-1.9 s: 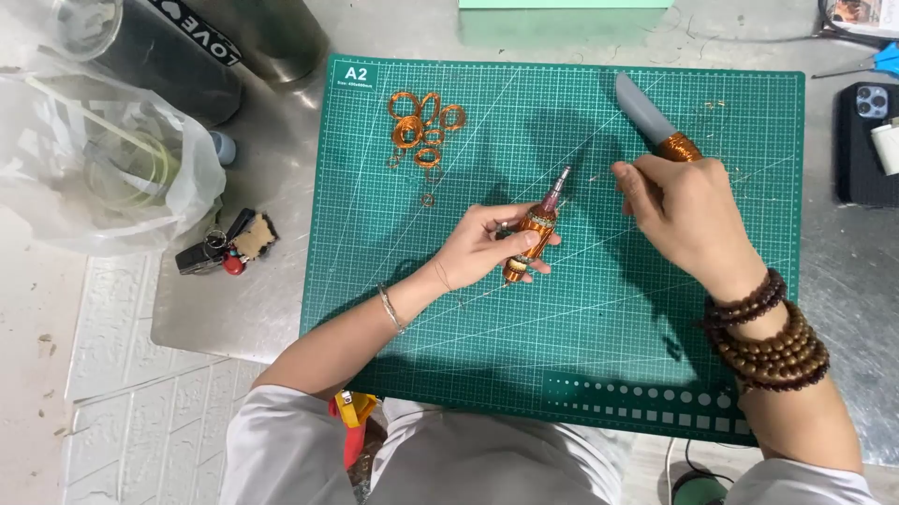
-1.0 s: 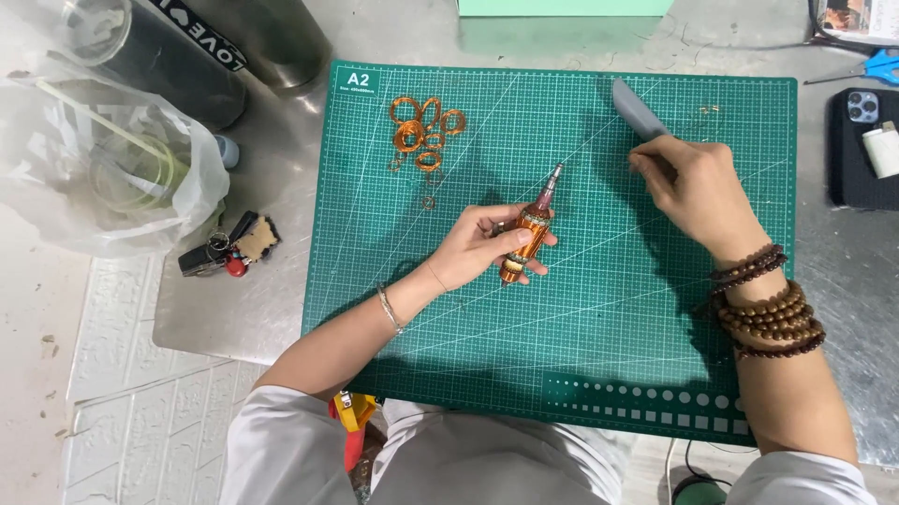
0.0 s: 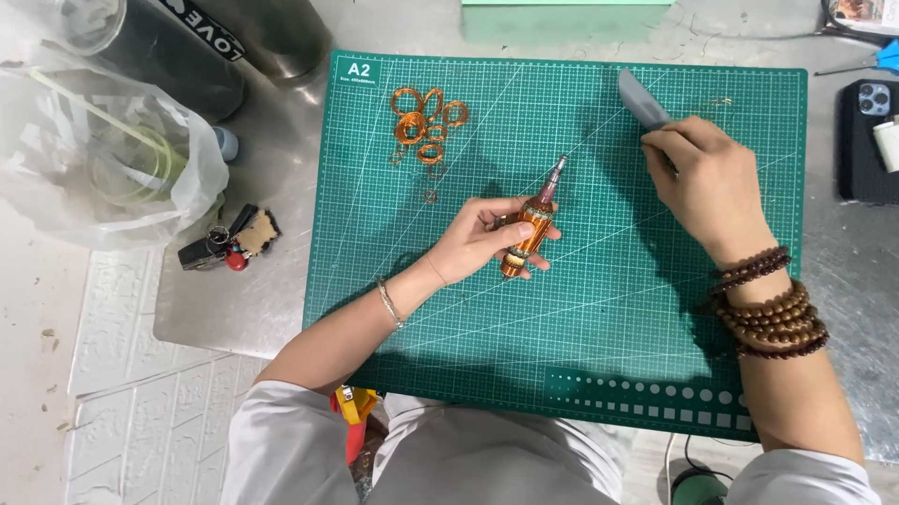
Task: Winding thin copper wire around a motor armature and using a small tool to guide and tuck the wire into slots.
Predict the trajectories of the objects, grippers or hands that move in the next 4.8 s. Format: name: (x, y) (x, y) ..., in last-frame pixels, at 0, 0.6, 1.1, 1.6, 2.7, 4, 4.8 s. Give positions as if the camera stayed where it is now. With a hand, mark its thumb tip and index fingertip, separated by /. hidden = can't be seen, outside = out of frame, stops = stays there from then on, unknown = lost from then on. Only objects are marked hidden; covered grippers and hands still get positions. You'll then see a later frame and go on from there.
thin copper wire strand: (635, 146) (582, 203) (560, 220) (575, 196) (575, 188) hidden (607, 197)
left hand: (533, 229)/(556, 213) (536, 234)/(557, 207) (539, 240)/(561, 213) (532, 232)/(551, 199) (524, 224)/(542, 198) (526, 229)/(544, 207) (524, 225)/(542, 211)
right hand: (649, 148)/(646, 140) (596, 203)/(586, 198) (565, 230)/(557, 217) (587, 197)/(583, 194) (597, 205)/(589, 187) (618, 238)/(609, 196) (619, 205)/(612, 210)

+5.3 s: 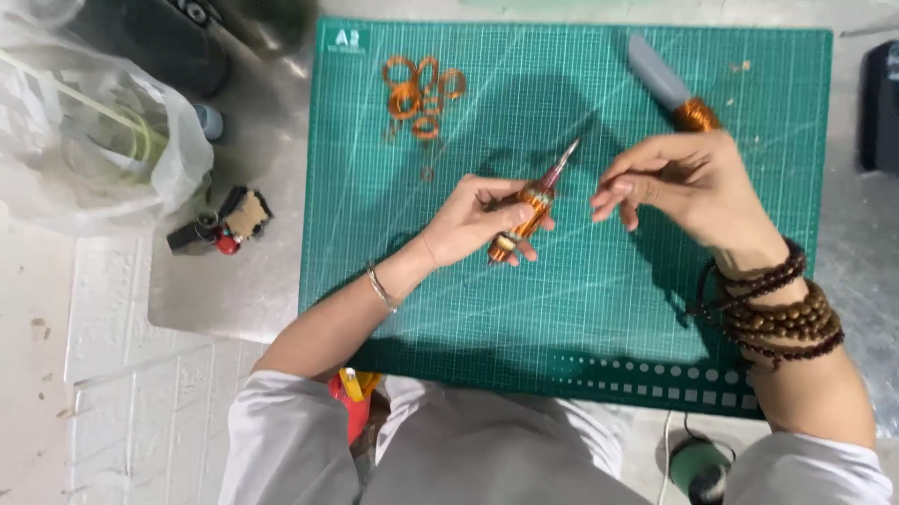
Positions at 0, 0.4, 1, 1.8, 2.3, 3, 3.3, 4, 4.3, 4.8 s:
copper-wound motor armature: (530, 209) (531, 211) (534, 214) (536, 215) (536, 214) (536, 214) (535, 215) (535, 217) (537, 217) (541, 226)
thin copper wire strand: (596, 184) (577, 191) (576, 183) (581, 183) (575, 178) (571, 181) (570, 183) (561, 199) (570, 197) (573, 208)
left hand: (533, 213)/(554, 192) (534, 217)/(556, 197) (537, 223)/(561, 197) (537, 224)/(561, 201) (538, 224)/(562, 198) (537, 224)/(561, 203) (538, 225)/(562, 200) (539, 226)/(561, 201) (537, 228)/(561, 200) (539, 239)/(567, 214)
right hand: (614, 188)/(603, 183) (597, 195)/(584, 190) (594, 178)/(587, 177) (600, 176)/(594, 178) (594, 171)/(589, 170) (590, 174)/(583, 174) (586, 173)/(583, 172) (557, 208)/(568, 192) (571, 205)/(580, 194) (572, 218)/(572, 207)

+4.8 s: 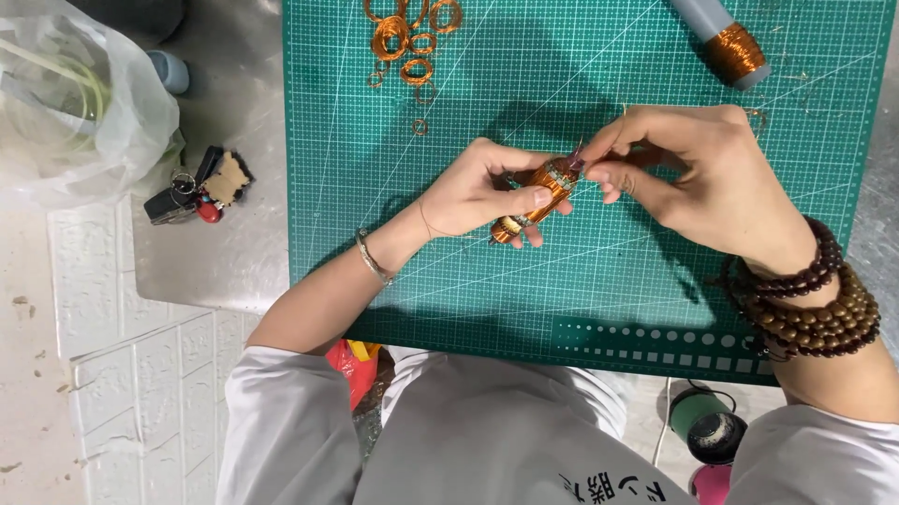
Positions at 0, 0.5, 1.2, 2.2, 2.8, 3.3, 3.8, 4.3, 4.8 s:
thin copper wire strand: (587, 164) (584, 160) (572, 174) (584, 148) (581, 148) (582, 150) (575, 155) (582, 152) (583, 152)
left hand: (547, 200)/(579, 169) (549, 203)/(578, 171) (548, 202)/(576, 178) (545, 187)/(573, 159) (552, 185)/(581, 148) (555, 206)/(584, 157) (549, 198)/(578, 158) stops
right hand: (586, 176)/(586, 163) (584, 194)/(583, 171) (575, 178)/(578, 174) (585, 150)/(586, 153) (586, 151)/(581, 153) (583, 152)/(579, 150) (576, 173)/(570, 150) (586, 153)/(568, 151) (588, 154)/(574, 151)

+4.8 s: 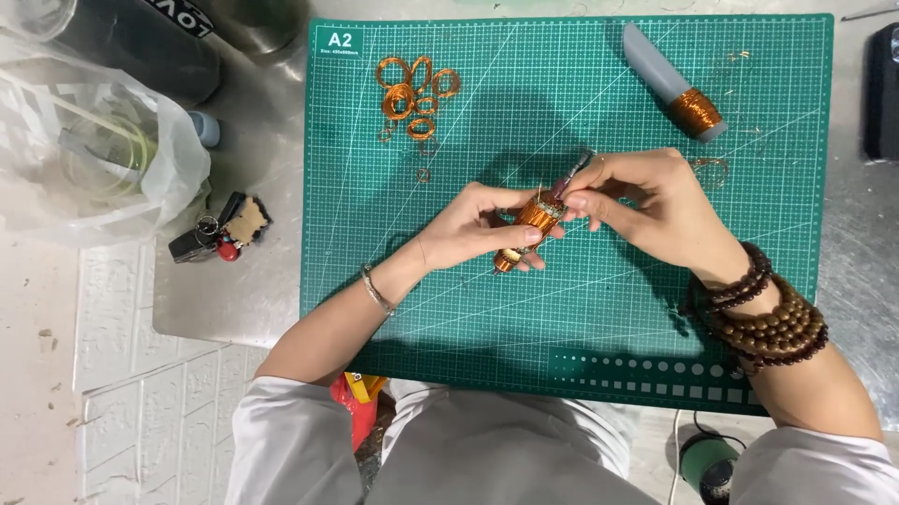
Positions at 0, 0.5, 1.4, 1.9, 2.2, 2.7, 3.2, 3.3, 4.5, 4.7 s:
thin copper wire strand: (566, 195) (567, 200) (561, 213) (559, 209) (560, 205) (571, 196) (637, 155) (636, 153) (606, 156) (622, 157)
right hand: (571, 197)/(558, 195) (569, 199)/(557, 200) (570, 221)/(564, 209) (568, 213)/(548, 215) (574, 202)/(556, 209) (588, 199)/(571, 200) (690, 141)/(687, 146) (686, 135)/(688, 131) (663, 156)/(670, 124) (672, 156)/(672, 144)

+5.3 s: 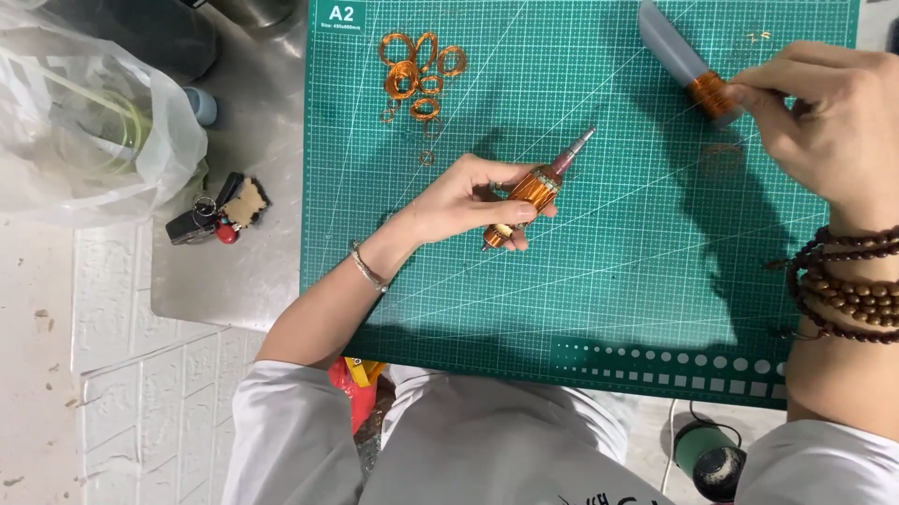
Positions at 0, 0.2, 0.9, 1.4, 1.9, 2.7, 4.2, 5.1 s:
thin copper wire strand: (660, 128) (668, 122) hidden hidden (658, 110) (676, 99) (637, 121) (617, 126)
right hand: (735, 80)/(736, 86) (747, 70)/(753, 75) (804, 59)/(790, 78) (660, 218)/(670, 145) (680, 107)/(678, 104) (701, 100)/(689, 90) (654, 112)/(669, 130) (637, 139)/(623, 132)

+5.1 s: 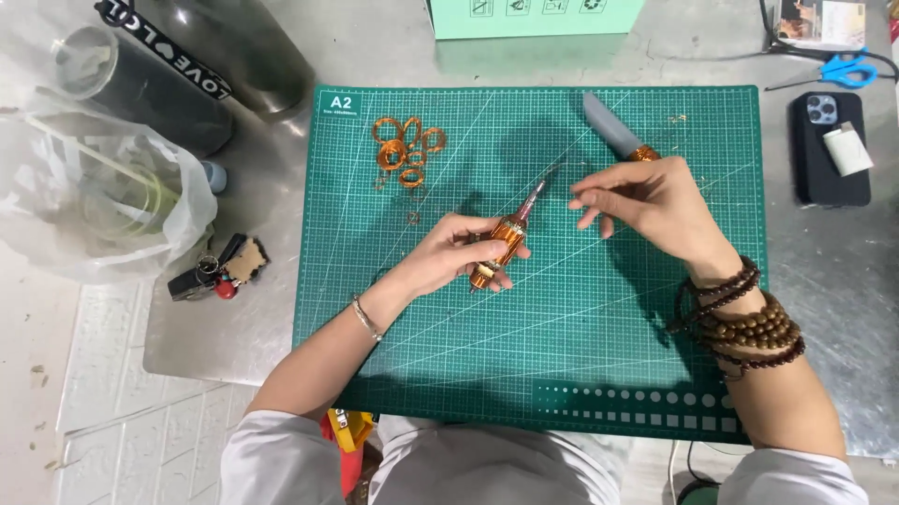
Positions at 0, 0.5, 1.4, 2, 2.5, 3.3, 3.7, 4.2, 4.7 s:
thin copper wire strand: (570, 191) (550, 215) (533, 224) (573, 192) (552, 213) (534, 217) (534, 215) (532, 222) (530, 231)
right hand: (587, 201)/(575, 195) (571, 219)/(556, 216) (545, 229)/(544, 220) (587, 192)/(587, 190) (563, 216)/(563, 212) (544, 225)/(546, 219) (541, 223)/(543, 218) (535, 227)/(541, 215) (533, 236)/(531, 227)

